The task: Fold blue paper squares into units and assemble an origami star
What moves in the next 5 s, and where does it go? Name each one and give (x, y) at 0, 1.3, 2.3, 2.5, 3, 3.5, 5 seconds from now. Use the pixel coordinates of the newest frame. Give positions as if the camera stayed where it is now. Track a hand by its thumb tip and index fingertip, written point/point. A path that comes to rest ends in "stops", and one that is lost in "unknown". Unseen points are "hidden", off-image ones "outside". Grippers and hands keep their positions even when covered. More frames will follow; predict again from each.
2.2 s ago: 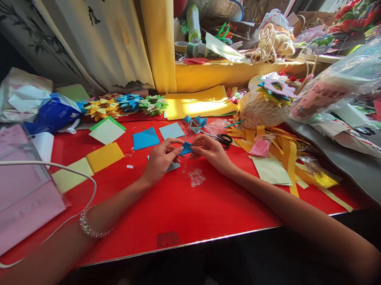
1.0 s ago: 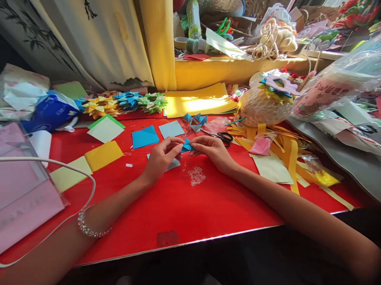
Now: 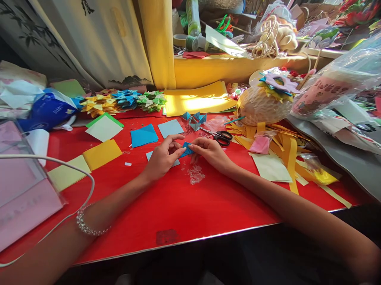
left hand: (186, 148)/(185, 139) (188, 154)/(196, 143) (182, 144)/(183, 142) (183, 145)/(184, 148) (181, 145)/(184, 142) (177, 142)/(183, 144) (185, 147)/(184, 156)
right hand: (191, 145)/(191, 150) (190, 150)/(184, 153) (187, 152)/(189, 162) (188, 150)/(188, 162) (189, 145)/(188, 155) (189, 145)/(190, 155) (186, 156)/(190, 165)

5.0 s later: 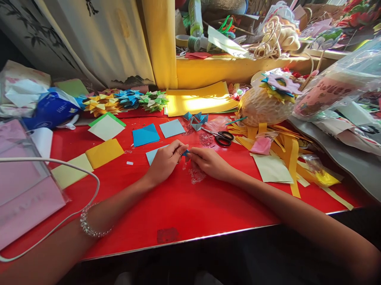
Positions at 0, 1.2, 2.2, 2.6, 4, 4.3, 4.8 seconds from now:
bright blue folded paper unit: (186, 154) (186, 154) (189, 143) (209, 125) (207, 131) stops
light blue paper square: (153, 156) (153, 156) (153, 156) (172, 160) (184, 149) (193, 159) (182, 164)
left hand: (187, 147)/(186, 156) (187, 147)/(185, 155) (182, 146)/(186, 137) (177, 146)/(181, 143) (184, 157)/(188, 156) (191, 163)/(188, 164) (188, 163)/(182, 158)
right hand: (188, 155)/(192, 164) (188, 155)/(190, 163) (200, 141)/(200, 149) (214, 126)/(218, 131) (194, 148)/(195, 148) (199, 139)/(199, 146) (200, 141)/(198, 141)

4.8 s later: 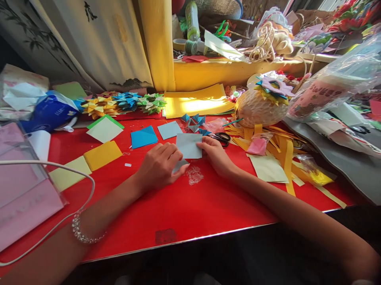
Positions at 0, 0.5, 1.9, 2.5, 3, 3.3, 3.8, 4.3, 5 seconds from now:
light blue paper square: (189, 146) (187, 151) (186, 148) (186, 149) (185, 150) (185, 151) (183, 156) (187, 163) (180, 167)
left hand: (186, 165)/(180, 160) (183, 154)/(182, 153) (187, 152)/(181, 145) (185, 151)/(181, 145) (183, 151)/(179, 142) (184, 152)/(183, 149) (185, 152)/(183, 154) (187, 153)/(184, 157) (181, 147)/(178, 153)
right hand: (197, 143)/(196, 143) (190, 153)/(184, 152) (195, 145)/(193, 149) (193, 145)/(191, 149) (192, 146)/(192, 151) (191, 148)/(191, 152) (188, 151)/(188, 156) (190, 149)/(192, 155) (183, 161)/(188, 167)

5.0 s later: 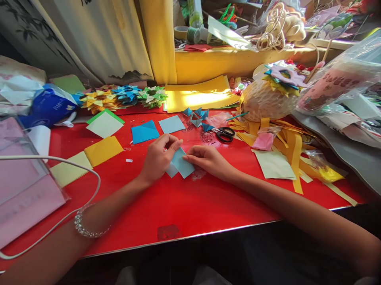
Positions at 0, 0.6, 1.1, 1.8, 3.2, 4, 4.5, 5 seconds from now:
light blue paper square: (182, 162) (179, 155) (187, 145) (194, 150) (192, 158) (190, 159) (193, 150) (192, 155)
left hand: (183, 142)/(180, 148) (174, 134)/(170, 141) (187, 144)/(181, 132) (182, 152)/(189, 147) (187, 143)/(186, 148) (187, 144)/(184, 151) (189, 147)/(185, 151) (185, 143)/(188, 147)
right hand: (185, 157)/(190, 163) (182, 163)/(186, 138) (192, 148)/(190, 135) (194, 142)/(190, 147) (188, 152)/(188, 157) (185, 158)/(185, 158) (191, 147)/(191, 152) (188, 152)/(187, 153)

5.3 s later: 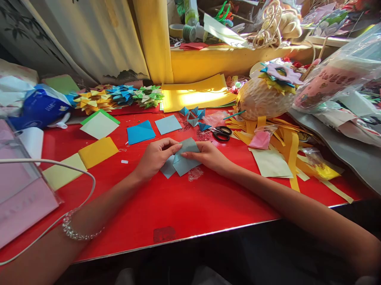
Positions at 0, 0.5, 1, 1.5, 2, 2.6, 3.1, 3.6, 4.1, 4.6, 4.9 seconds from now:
light blue paper square: (187, 156) (187, 157) (188, 153) (187, 156) (186, 155) (186, 157) (186, 162) (185, 163) (184, 163) (184, 155) (181, 142)
left hand: (183, 144)/(182, 150) (184, 147)/(179, 152) (181, 143)/(179, 148) (182, 144)/(181, 149) (178, 142)/(180, 145) (177, 140)/(178, 149) (182, 145)/(182, 151) (181, 144)/(180, 151) (183, 146)/(180, 152) (177, 141)/(175, 146) (169, 132)/(168, 137)
right hand: (183, 154)/(181, 155) (182, 156)/(181, 156) (185, 150)/(183, 152) (183, 152)/(182, 152) (192, 145)/(179, 139) (192, 146)/(178, 143) (185, 146)/(180, 154) (185, 150)/(186, 160) (184, 150)/(191, 158) (189, 141)/(194, 149) (194, 131)/(189, 127)

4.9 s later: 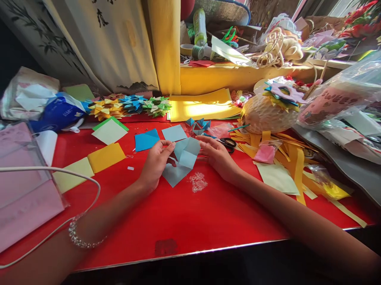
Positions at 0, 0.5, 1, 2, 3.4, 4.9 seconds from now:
light blue paper square: (187, 153) (197, 150) (192, 156) (191, 162) (192, 163) (189, 155)
left hand: (176, 143)/(175, 147) (187, 154)/(177, 155) (189, 155)/(185, 156) (182, 151)/(184, 157) (184, 151)/(182, 161) (189, 156)/(186, 159)
right hand: (200, 143)/(195, 138) (198, 149)/(197, 138) (192, 161)/(191, 149) (198, 156)/(186, 154) (195, 153)/(199, 160) (193, 156)/(194, 162)

